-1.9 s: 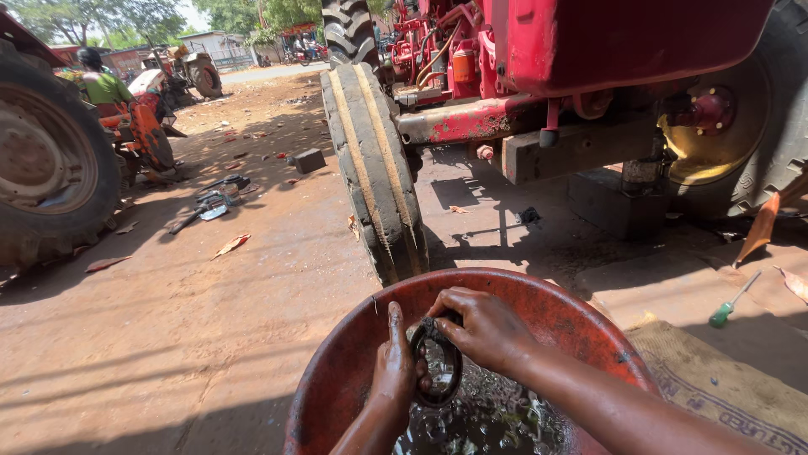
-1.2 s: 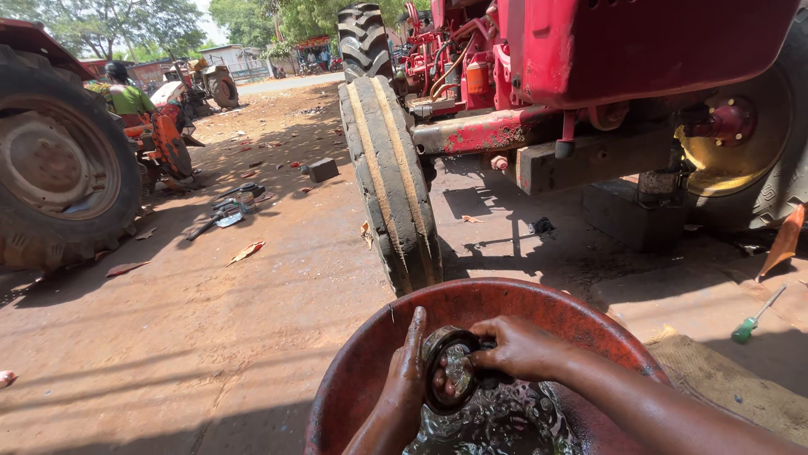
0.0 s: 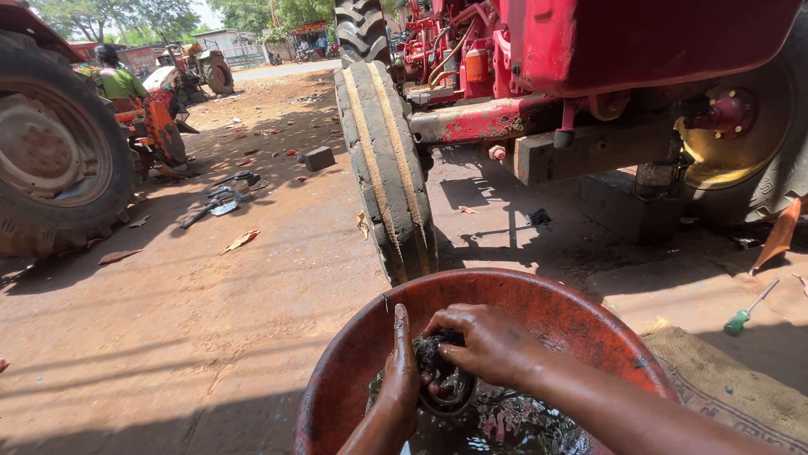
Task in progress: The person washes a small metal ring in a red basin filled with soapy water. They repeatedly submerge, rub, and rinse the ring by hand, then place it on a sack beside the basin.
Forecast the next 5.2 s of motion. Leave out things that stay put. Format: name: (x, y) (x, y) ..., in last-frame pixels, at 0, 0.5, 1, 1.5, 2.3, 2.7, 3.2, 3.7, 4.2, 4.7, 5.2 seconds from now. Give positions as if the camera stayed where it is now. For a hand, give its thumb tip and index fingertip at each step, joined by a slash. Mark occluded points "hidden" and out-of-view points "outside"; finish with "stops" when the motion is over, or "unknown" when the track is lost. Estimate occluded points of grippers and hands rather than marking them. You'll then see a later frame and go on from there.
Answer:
metal bearing ring: (444, 375) (445, 377) (443, 365) (419, 340) (434, 339) (452, 360) (443, 362) (434, 362) (450, 358) (451, 354) (436, 371)
dark wet cleaning rag: (441, 345) (445, 344) (449, 344) (453, 343) (460, 311) (460, 331) (497, 388) (478, 362) (459, 335) (480, 336) hidden
left hand: (399, 313)/(432, 354) (396, 311)/(429, 352) (393, 308)/(424, 350) (387, 297)/(402, 331) (396, 298)/(415, 333) (439, 311)/(443, 350) (416, 311)/(424, 349) (407, 314)/(419, 357) (431, 311)/(439, 346) (434, 319)/(454, 349) (404, 304)/(444, 351)
right hand: (447, 347)/(441, 334) (443, 338)/(437, 336) (447, 335)/(441, 324) (458, 333)/(456, 329) (446, 314)/(462, 293) (466, 344)/(451, 318) (507, 403)/(490, 388) (488, 427)/(478, 415) (465, 345)/(460, 312) (480, 342)/(467, 331) (446, 350)/(430, 322)

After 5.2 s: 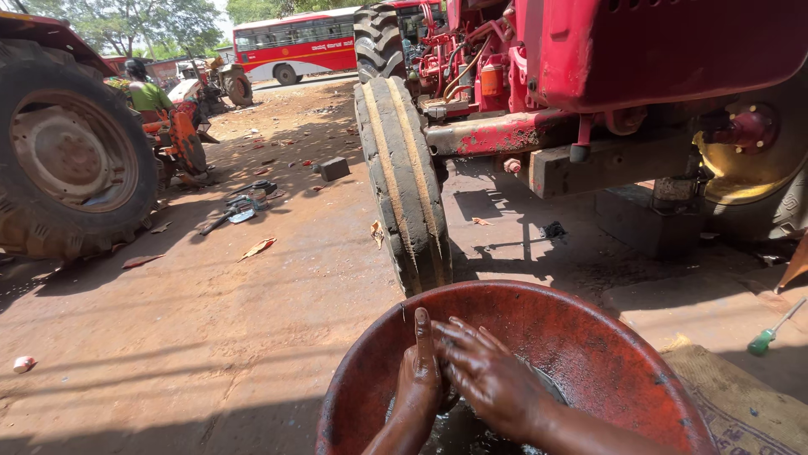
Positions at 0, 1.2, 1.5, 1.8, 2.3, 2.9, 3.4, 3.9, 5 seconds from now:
metal bearing ring: (444, 385) (458, 375) (449, 364) (451, 383) (462, 390) (451, 386) (455, 381) (460, 392) hidden
dark wet cleaning rag: hidden hidden (479, 395) (511, 389) (524, 413) (540, 442) (541, 431) (494, 393) (455, 361)
left hand: (413, 317)/(452, 365) (438, 320)/(463, 370) (426, 323)/(448, 335) (445, 332)/(459, 364) (460, 356)/(460, 383) (446, 367)/(426, 359) (452, 375)/(432, 363) (458, 371)/(449, 397) (489, 398)/(489, 384)
right hand: (455, 365)/(439, 336) (462, 335)/(467, 337) (483, 328)/(464, 362) (495, 363)/(493, 349) (511, 373)/(498, 349) (505, 428)/(483, 389) (509, 410)/(483, 396) (486, 382)/(482, 381) (422, 319)/(456, 325)

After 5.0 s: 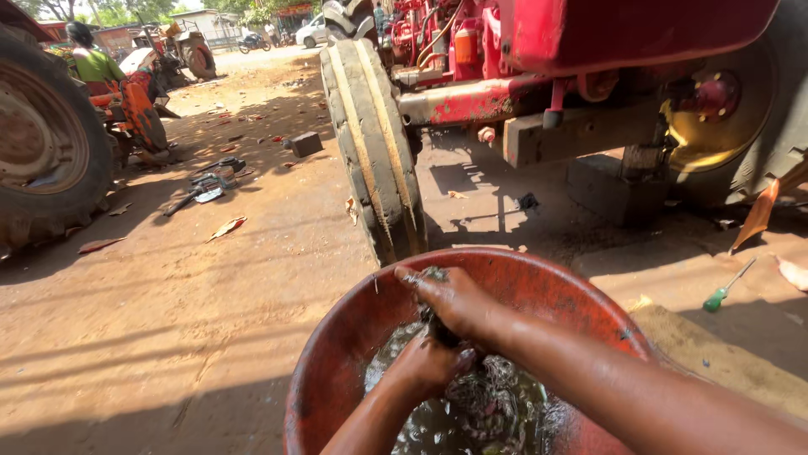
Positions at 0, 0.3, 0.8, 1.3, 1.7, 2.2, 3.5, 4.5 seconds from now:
metal bearing ring: hidden hidden (445, 345) (436, 360) (439, 354) (438, 353) hidden (437, 353)
dark wet cleaning rag: (436, 316) (431, 306) (483, 337) (526, 388) (509, 377) (488, 364) (416, 324) (490, 356)
left hand: (469, 352)/(470, 340) (466, 355)/(456, 345) (435, 336)/(420, 315) (427, 337)/(424, 326) (426, 334)/(425, 321) (426, 331)/(421, 317) (463, 351)/(462, 338) (437, 337)/(424, 328)
right hand: (402, 274)/(437, 283) (401, 267)/(420, 300) (489, 352)/(483, 328) (491, 371)/(476, 351) (494, 374)/(473, 348) (477, 355)/(474, 350) (392, 282)/(408, 316) (484, 341)/(483, 332)

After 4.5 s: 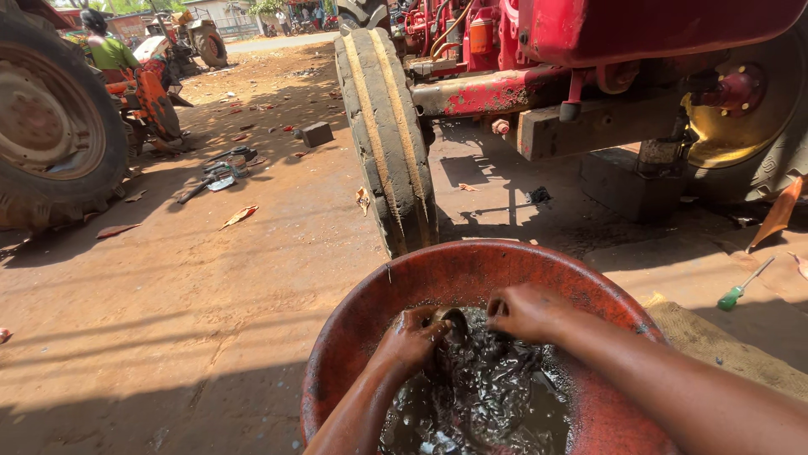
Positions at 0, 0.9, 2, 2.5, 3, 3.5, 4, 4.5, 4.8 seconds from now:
metal bearing ring: (448, 339) (444, 331) (456, 350) (454, 349) (436, 318) (440, 321) (440, 312) (440, 323) (451, 318)
dark wet cleaning rag: (501, 344) (498, 320) (424, 300) (437, 285) hidden hidden hidden hidden hidden
left hand: (449, 323)/(436, 314) (445, 320)/(434, 307) (452, 300)/(469, 317) (445, 292)/(453, 313) (426, 257)/(437, 276) (423, 248)/(438, 271) (404, 237)/(438, 258) (416, 251)/(446, 284) (418, 255)/(448, 275)
right hand: (496, 329)/(495, 320) (508, 337)/(495, 308) (386, 273)/(394, 291) (419, 241)/(428, 287) (444, 317)/(452, 291) (446, 327)/(448, 272) (447, 369)/(426, 280) (449, 351)/(452, 266) (436, 330)/(453, 280)

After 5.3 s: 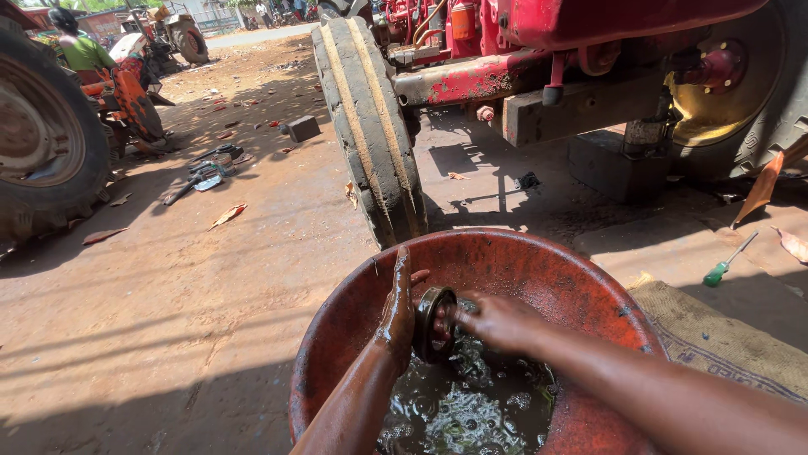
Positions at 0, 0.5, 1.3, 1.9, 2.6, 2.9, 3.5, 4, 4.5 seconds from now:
metal bearing ring: (436, 324) (438, 339) (430, 348) (430, 347) (427, 345) (436, 331) (429, 348) (435, 346) (430, 342)
left hand: (398, 258)/(427, 275) (394, 266)/(425, 282) (400, 269)/(436, 297) (399, 271)/(431, 289) stops
right hand: (441, 327)/(460, 275) (443, 384)/(418, 305) (426, 364)/(431, 287) (443, 383)/(425, 303) (438, 386)/(414, 302) (426, 334)/(454, 297) (437, 396)/(421, 302) (443, 304)/(460, 292) (435, 383)/(431, 295)

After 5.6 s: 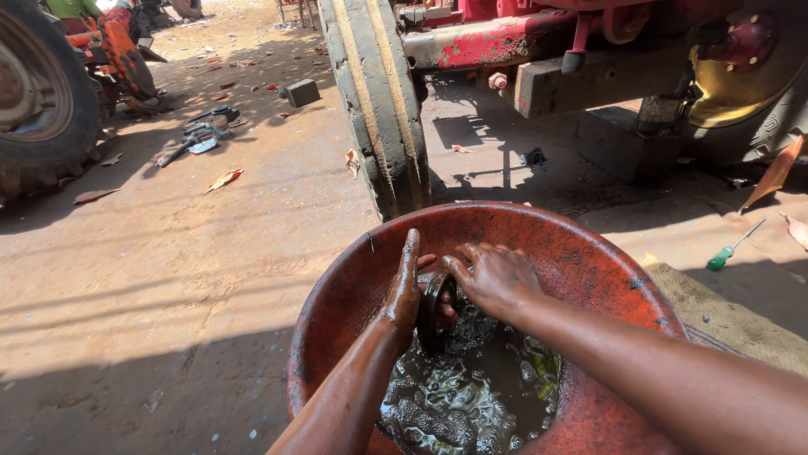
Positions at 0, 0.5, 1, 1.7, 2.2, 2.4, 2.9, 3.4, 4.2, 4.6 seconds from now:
right hand: (450, 261)/(468, 248) (450, 270)/(473, 254) (443, 351)/(422, 273) (452, 295)/(466, 257) (442, 352)/(423, 271) (433, 300)/(455, 269) (435, 336)/(441, 263) (435, 277)/(460, 263) (439, 286)/(462, 272) (431, 349)/(431, 259)

